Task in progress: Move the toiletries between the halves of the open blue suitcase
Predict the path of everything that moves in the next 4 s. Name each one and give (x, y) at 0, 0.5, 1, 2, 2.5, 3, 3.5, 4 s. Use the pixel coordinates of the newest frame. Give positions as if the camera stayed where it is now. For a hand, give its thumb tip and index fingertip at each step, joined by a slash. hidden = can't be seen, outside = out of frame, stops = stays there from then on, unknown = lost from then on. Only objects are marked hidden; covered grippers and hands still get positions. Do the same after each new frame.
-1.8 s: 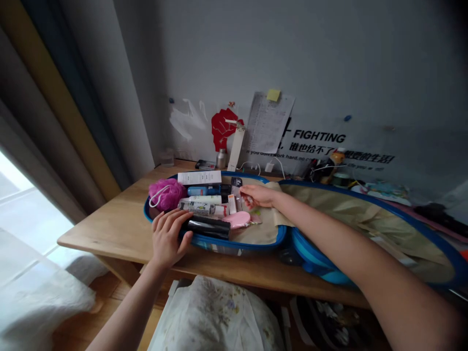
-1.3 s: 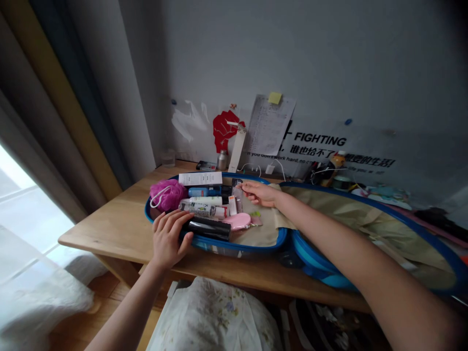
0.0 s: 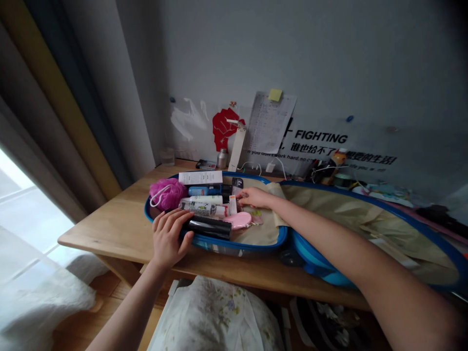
right hand: (236, 201)/(236, 198) (240, 192)/(237, 188) (239, 188)/(239, 188) (237, 200)/(240, 203) (241, 190)/(236, 192) (239, 183)/(240, 188) (240, 197)/(245, 198) (236, 199)/(244, 201)

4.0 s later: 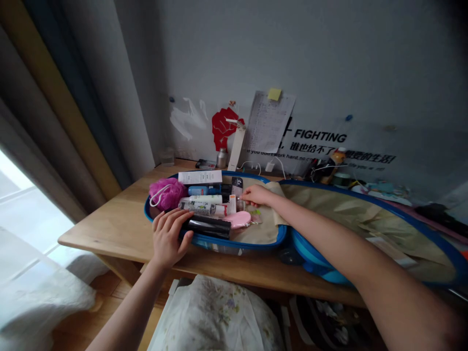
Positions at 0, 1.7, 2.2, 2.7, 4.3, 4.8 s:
pack of cotton swabs: (393, 251) (393, 251) (389, 253) hidden (234, 201) (234, 201)
right hand: (235, 199)/(244, 201) (321, 163)/(314, 162) (371, 254)/(363, 234) unknown

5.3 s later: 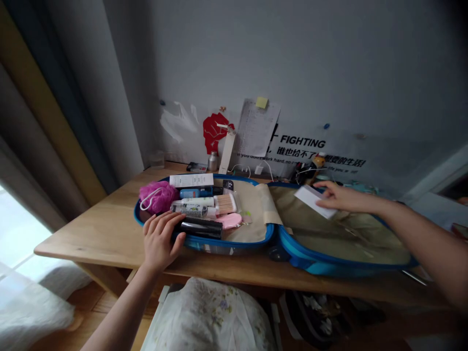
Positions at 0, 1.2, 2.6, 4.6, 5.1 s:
open blue suitcase: (272, 217) (272, 217) (252, 217) (193, 208) (193, 208)
small white and blue box: (315, 200) (219, 198) (207, 195) hidden (226, 185)
left hand: (182, 229)/(185, 216) (183, 229)/(185, 211) (218, 244)/(216, 239) (172, 184)/(153, 191) (224, 192)/(219, 176)
right hand: (305, 196)/(304, 182) (215, 191)/(224, 183) (330, 261)/(320, 261) (324, 254)/(314, 232) (323, 254)/(317, 232)

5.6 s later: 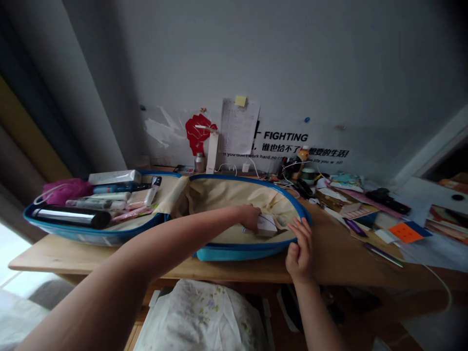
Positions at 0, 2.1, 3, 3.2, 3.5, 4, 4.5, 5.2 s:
long white carton: (114, 177) (124, 175) (219, 192) (228, 214) (229, 218) (227, 224) stops
glossy black bottle: (72, 216) (72, 216) (72, 216) (72, 216) (72, 216) (72, 216) (72, 216) (92, 213)
left hand: (254, 236)/(259, 216) (133, 181)/(131, 173) (219, 204)/(233, 182) (228, 222)/(242, 200) (228, 225)/(241, 207) (228, 230)/(235, 217) (232, 219)/(237, 205) (94, 217)/(104, 206)

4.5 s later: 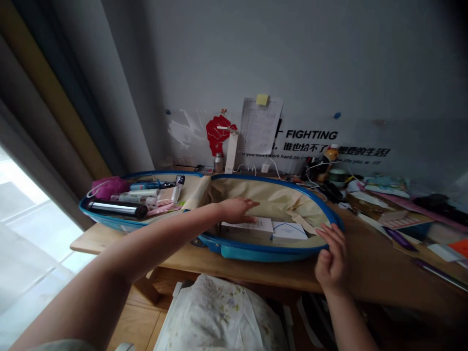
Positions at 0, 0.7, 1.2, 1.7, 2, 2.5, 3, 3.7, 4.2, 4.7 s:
glossy black bottle: (117, 208) (131, 208) (147, 181) (254, 220) (255, 236) (252, 236) (246, 236) stops
clear bottle with white cap: (129, 199) (129, 199) (129, 199) (129, 199) (129, 199) (129, 199) (129, 199) (131, 198) (132, 198) (136, 188)
left hand: (254, 221)/(259, 206) (131, 212)/(138, 202) (156, 187)/(155, 179) (252, 231)/(254, 212) (252, 246)/(255, 226) (241, 244)/(248, 230) (233, 225)/(237, 223) (143, 187)/(151, 180) (135, 205)/(139, 194) (129, 194)/(138, 185)

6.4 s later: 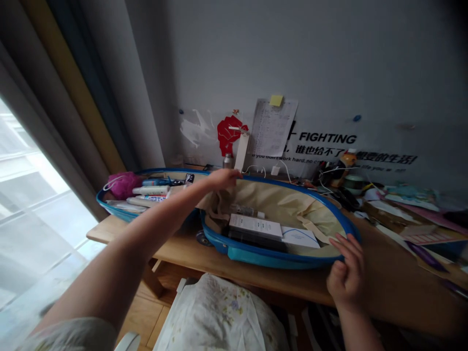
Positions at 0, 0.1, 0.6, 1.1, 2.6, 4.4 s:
white tube: (151, 190) (151, 190) (151, 190) (153, 189) hidden (244, 203)
left hand: (233, 179)/(240, 179) (213, 170)/(220, 169) (143, 181)/(146, 178) (152, 194)/(153, 185) unknown

